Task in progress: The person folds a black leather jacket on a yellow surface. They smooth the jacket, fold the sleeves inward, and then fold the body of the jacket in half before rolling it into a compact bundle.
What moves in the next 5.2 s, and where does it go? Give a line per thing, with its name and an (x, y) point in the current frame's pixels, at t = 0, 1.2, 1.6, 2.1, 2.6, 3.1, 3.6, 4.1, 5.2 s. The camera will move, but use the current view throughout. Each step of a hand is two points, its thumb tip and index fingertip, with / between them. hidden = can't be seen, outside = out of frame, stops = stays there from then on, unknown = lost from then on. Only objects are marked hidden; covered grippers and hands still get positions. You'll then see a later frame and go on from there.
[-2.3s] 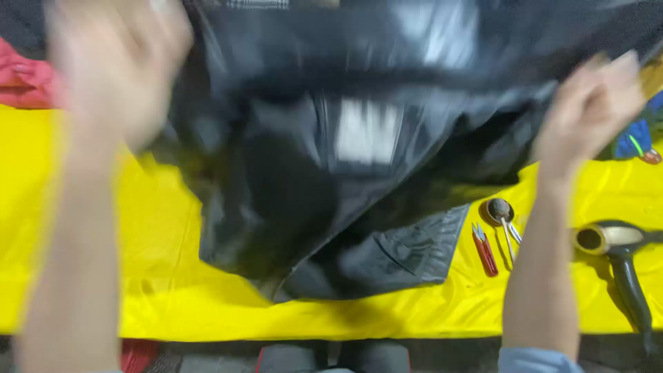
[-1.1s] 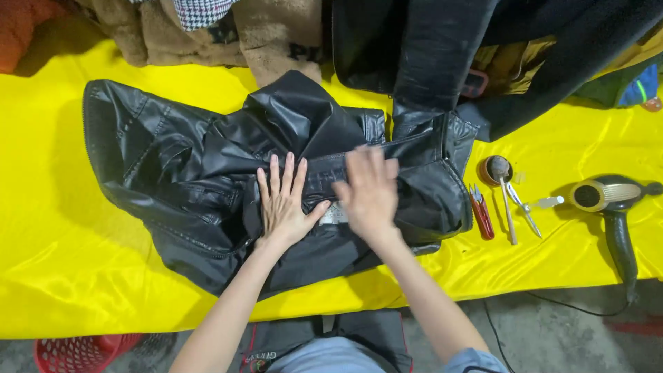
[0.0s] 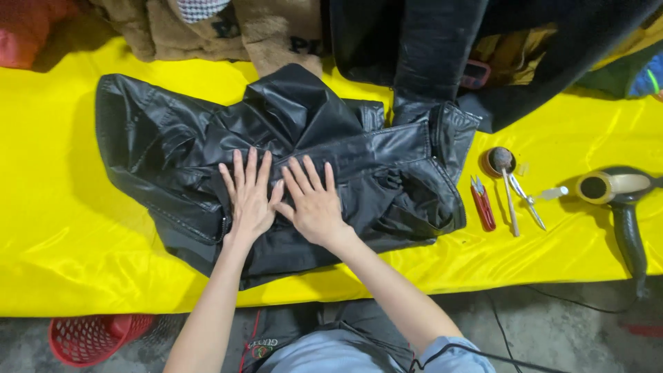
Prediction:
left hand: (283, 183)/(269, 154) (280, 181)/(269, 156) (272, 156)/(270, 151) (282, 133)/(279, 117) (302, 180)/(284, 143) (322, 195)/(327, 160) (301, 191)/(286, 157) (299, 196)/(282, 157) (232, 197)/(224, 191)
right hand: (273, 205)/(283, 170) (309, 185)/(307, 159) (380, 154)/(389, 133) (385, 153)/(396, 131) (384, 153)/(395, 132) (383, 153)/(394, 132) (383, 154)/(393, 132) (296, 188)/(304, 156) (364, 166)/(366, 146)

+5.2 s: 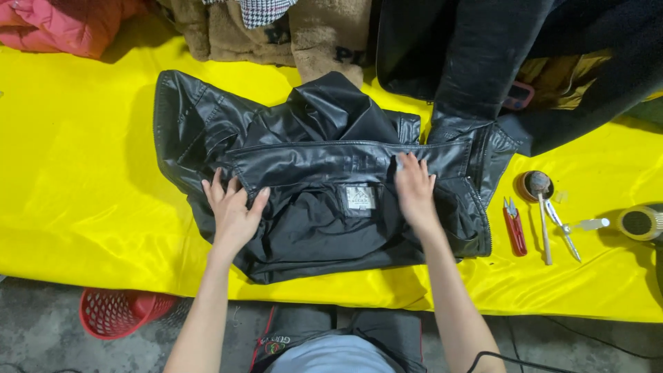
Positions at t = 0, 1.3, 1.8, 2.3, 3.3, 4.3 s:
black leather jacket: (326, 181) (356, 130) (325, 199) (325, 203) (325, 202) (274, 181)
right hand: (397, 175)/(401, 156) outside (450, 141)/(462, 145) (447, 146)/(456, 150) (390, 199)/(427, 164) (339, 173)/(354, 156)

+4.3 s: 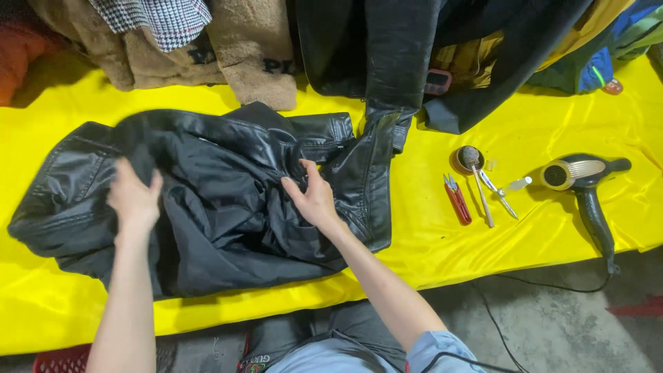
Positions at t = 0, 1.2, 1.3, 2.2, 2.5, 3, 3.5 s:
black leather jacket: (223, 199) (196, 202) (210, 196) (168, 46) (259, 52) (283, 193) (294, 222)
left hand: (152, 171)/(124, 162) (119, 166)/(102, 166) (74, 152)/(58, 142) (112, 23)/outside (95, 16)/outside (139, 94)/(119, 87) (150, 258)/(151, 242)
right hand: (285, 179)/(298, 160) (319, 165)/(335, 145) (359, 106)/(369, 81) outside outside (382, 61)/(408, 23) (393, 192)/(398, 188)

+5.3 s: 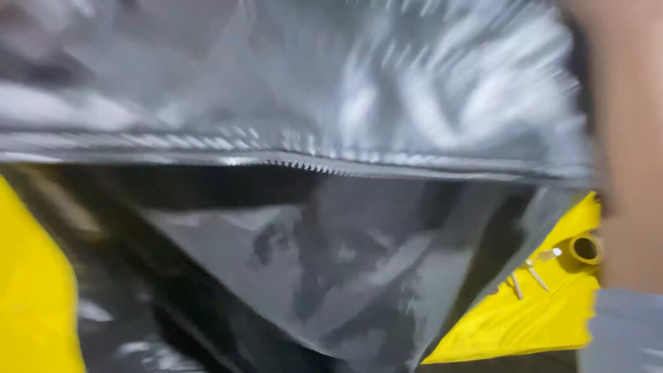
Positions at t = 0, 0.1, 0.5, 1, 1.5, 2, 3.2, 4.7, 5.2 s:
black leather jacket: (321, 181) (317, 204) (299, 238) (307, 263) (307, 259) (303, 255) (290, 227) (283, 228) (287, 245)
left hand: (110, 14)/outside (146, 58)/(93, 40) (206, 132)/(176, 127) (235, 215)/(223, 190) (168, 357)/(148, 356) (127, 361)/(119, 344) (102, 241)/(124, 228) unknown

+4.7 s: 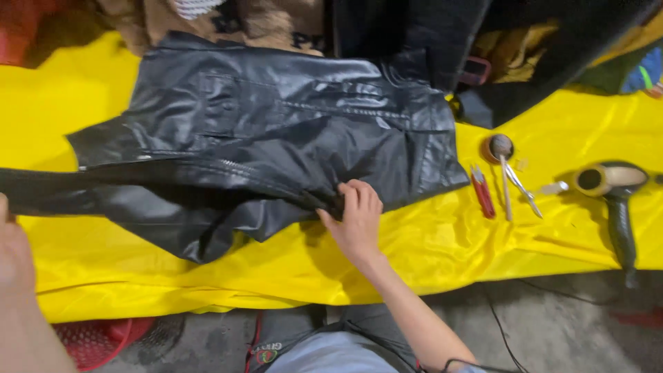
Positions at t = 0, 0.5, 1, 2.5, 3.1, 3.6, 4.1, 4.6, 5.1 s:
black leather jacket: (275, 145) (282, 163) (294, 154) (292, 167) (287, 173) (280, 177) (285, 176) (288, 175) (291, 164)
right hand: (325, 211)/(342, 192) (472, 241)/(452, 221) (440, 148)/(453, 137) (469, 199)/(476, 206) (480, 210)/(486, 209) (441, 208)/(456, 175) (316, 348)/(314, 315) (405, 287)/(400, 278) (434, 168)/(435, 151)

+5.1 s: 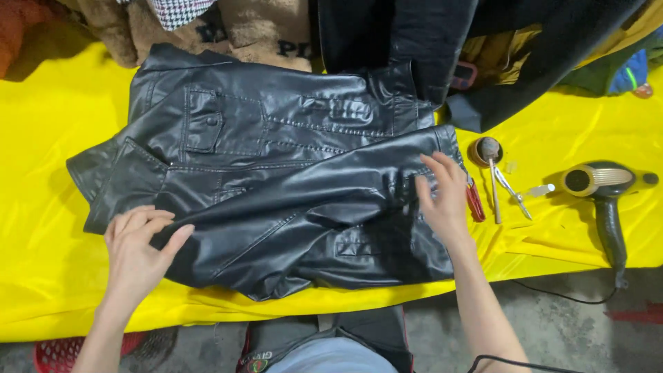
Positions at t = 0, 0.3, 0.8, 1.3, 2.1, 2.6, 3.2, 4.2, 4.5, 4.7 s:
black leather jacket: (280, 176) (275, 173) (275, 183) (270, 189) (278, 187) (277, 176) (271, 181) (267, 166) (280, 167) (278, 166)
left hand: (188, 234)/(177, 228) (159, 229)/(156, 238) (181, 239)/(161, 215) (211, 308)/(199, 290) (206, 179)/(175, 142) (167, 40)/(148, 66) (135, 84)/(141, 73) outside/(170, 17) (209, 22)/outside (172, 16)/outside
right hand: (422, 176)/(423, 158) (419, 150)/(432, 127) (438, 177)/(440, 158) (420, 187)/(427, 180) (431, 132)/(440, 137) (320, 92)/(318, 84) (254, 104)/(244, 95) (285, 42)/(282, 38) (303, 76)/(302, 69) outside

